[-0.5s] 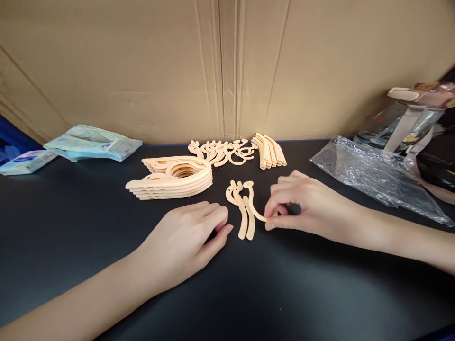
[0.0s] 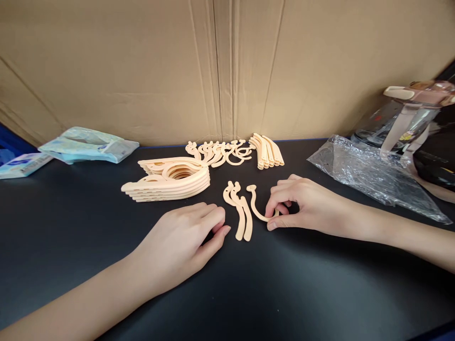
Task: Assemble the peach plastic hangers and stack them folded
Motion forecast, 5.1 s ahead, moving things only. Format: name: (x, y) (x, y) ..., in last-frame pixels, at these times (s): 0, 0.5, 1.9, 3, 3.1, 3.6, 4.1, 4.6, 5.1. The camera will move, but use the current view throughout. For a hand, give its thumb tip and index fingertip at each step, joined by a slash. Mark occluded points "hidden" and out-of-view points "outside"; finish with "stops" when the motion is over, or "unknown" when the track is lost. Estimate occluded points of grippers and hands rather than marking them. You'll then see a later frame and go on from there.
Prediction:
long peach hanger arm: hidden hidden (278, 147) (288, 149) (288, 149) (290, 150) (295, 171) (299, 196) (272, 185)
long peach hanger arm: hidden hidden (283, 146) (299, 136) (297, 143) (295, 150) (300, 170) (302, 193) (273, 181)
right hand: (262, 227)/(270, 224) (262, 203)/(271, 204) (281, 148)/(280, 144) (306, 145)/(304, 140) (303, 147)/(302, 146) (288, 149)/(295, 143) (294, 168)/(295, 159) (297, 194)/(300, 185) (270, 188)/(267, 177)

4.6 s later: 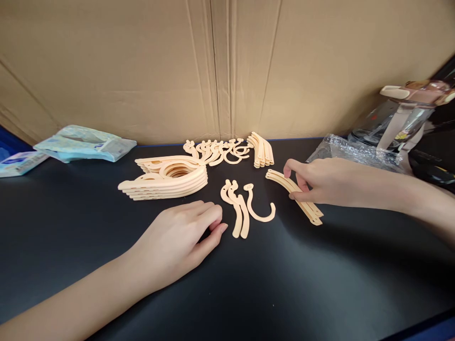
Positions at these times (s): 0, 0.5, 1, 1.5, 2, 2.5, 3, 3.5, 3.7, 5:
peach hanger hook: (259, 217) (259, 217) (259, 217) (256, 216) (276, 242) (278, 230) (280, 170) (280, 167) (285, 157) (272, 184)
long peach hanger arm: (295, 194) (268, 183) (253, 180) (255, 180) (255, 180) (255, 180) (259, 180) (263, 179) (266, 169) (211, 227)
long peach hanger arm: (299, 191) (270, 180) (254, 176) stops
notched peach hanger end piece: (236, 207) (236, 207) (236, 207) (238, 214) (245, 234) (248, 240) stops
notched peach hanger end piece: (244, 207) (244, 207) (244, 207) (247, 215) (254, 237) (256, 242) stops
left hand: (220, 223)/(207, 237) (220, 222)/(207, 236) (220, 223)/(207, 236) (230, 229)/(243, 208) (230, 236)/(246, 223) (223, 199)/(225, 194) (234, 180)/(226, 182) (234, 176)/(226, 180) (235, 155)/(226, 161) (228, 219)/(242, 204)
right hand: (294, 192)/(297, 184) (267, 186)/(264, 176) (260, 182)/(256, 174) (267, 219)/(267, 215) (282, 216)/(259, 216) (283, 207)/(276, 208) (291, 169)/(292, 176) (291, 165)/(292, 173) (294, 160)/(293, 169) (283, 180)/(283, 187)

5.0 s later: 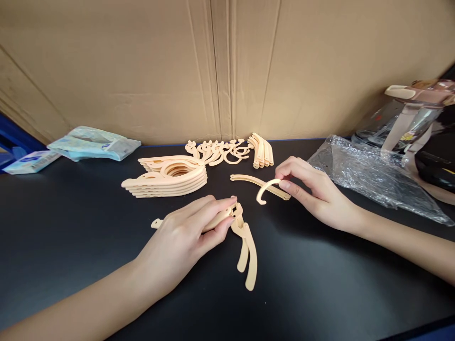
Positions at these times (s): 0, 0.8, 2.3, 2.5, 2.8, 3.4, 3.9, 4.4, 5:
peach hanger hook: (269, 185) (271, 185) (267, 185) (266, 186) (268, 181) (257, 169) (251, 173) (251, 180) (260, 182)
long peach hanger arm: (206, 224) (226, 220) (219, 217) (218, 218) (213, 215) (214, 216) (211, 220) (208, 222) (212, 225)
long peach hanger arm: (259, 182) (259, 182) (259, 182) (259, 182) (259, 182) (268, 187) (275, 189) (274, 211) (271, 213)
left hand: (224, 217)/(238, 203) (234, 227)/(243, 225) (231, 233)/(252, 222) (230, 233)/(251, 221) (230, 225)/(247, 215) (226, 216)/(235, 202) (225, 216)/(233, 204) (229, 215)/(230, 209) (234, 221)/(234, 218)
right hand: (279, 181)/(279, 188) (268, 200)/(256, 180) (259, 203)/(285, 200) (259, 203)/(282, 204) (264, 199)/(286, 195) (266, 193)/(264, 183) (277, 196)/(279, 193) (264, 219)/(265, 216) (259, 221)/(258, 214)

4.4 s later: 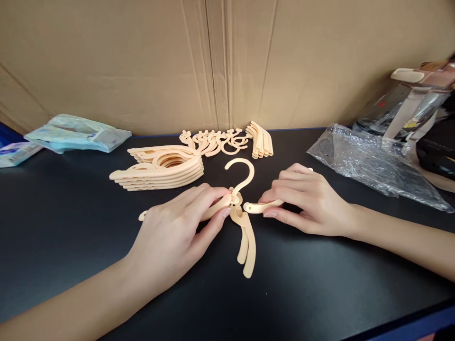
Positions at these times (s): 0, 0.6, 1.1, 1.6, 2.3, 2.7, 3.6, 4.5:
peach hanger hook: (250, 170) (259, 172) (262, 173) (256, 170) (258, 172) (264, 182) (261, 178) (254, 174)
long peach hanger arm: (205, 214) (208, 218) (211, 218) (209, 217) (202, 221) stops
left hand: (226, 207)/(228, 201) (232, 213)/(232, 210) (233, 215)/(233, 212) (234, 213)/(234, 209) (233, 208)/(233, 217) (238, 213)/(238, 222) (240, 209)/(239, 220) (239, 209)/(239, 216)

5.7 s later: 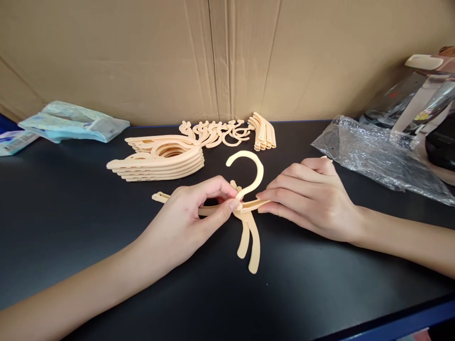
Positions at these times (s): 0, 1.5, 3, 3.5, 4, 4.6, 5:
peach hanger hook: (259, 167) (265, 166) (241, 160) (248, 161) (251, 160) (248, 165) (253, 161)
long peach hanger arm: (204, 210) (205, 208) (216, 219) (237, 199) (252, 187) (248, 182) (255, 185)
long peach hanger arm: (275, 197) (277, 199) (252, 161) (258, 161) (256, 157) (245, 164) (250, 160)
notched peach hanger end piece: (245, 226) (245, 226) (245, 226) (245, 226) (245, 226) (236, 228) (222, 226)
left hand: (240, 199)/(240, 209) (240, 197)/(240, 208) (243, 215)/(245, 208) (231, 201)/(245, 193) (227, 200)/(235, 191) (233, 208)/(237, 211) (234, 217)/(228, 204)
right hand: (260, 204)/(262, 197) (262, 207)/(268, 200) (259, 209)/(248, 191) (268, 196)/(263, 180) (284, 176)/(265, 170) (273, 185)/(268, 182) (291, 170)/(272, 177)

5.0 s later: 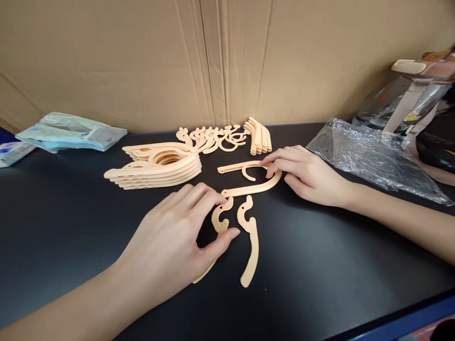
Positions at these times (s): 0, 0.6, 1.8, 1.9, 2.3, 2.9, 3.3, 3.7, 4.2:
peach hanger hook: (250, 166) (249, 167) (248, 177) (247, 178) (248, 178) (247, 180) (241, 175) (237, 172) (235, 174)
long peach hanger arm: (252, 189) (253, 194) (253, 201) (253, 201) (253, 201) (253, 205) (259, 212) (260, 221) (256, 222)
long peach hanger arm: (247, 165) (246, 165) (240, 180) (240, 180) (240, 181) (239, 183) (238, 172) (238, 168) (236, 171)
notched peach hanger end piece: (220, 232) (206, 207) (209, 212) (210, 212) (215, 212) (214, 217) (207, 201) (246, 204) (251, 205)
left hand: (232, 222)/(226, 209) (201, 202)/(215, 197) (229, 215)/(202, 225) (229, 216)/(203, 225) (230, 218)/(204, 226) (230, 218)/(207, 226) (222, 225)/(223, 228) (210, 225)/(244, 231) (237, 250)/(255, 230)
right hand: (286, 174)/(268, 181) (269, 195)/(266, 194) (268, 206)/(265, 201) (267, 207)/(265, 201) (269, 207)/(265, 201) (269, 211)/(267, 204) (272, 214)/(264, 201) (272, 219)/(258, 191) (271, 222)/(255, 192)

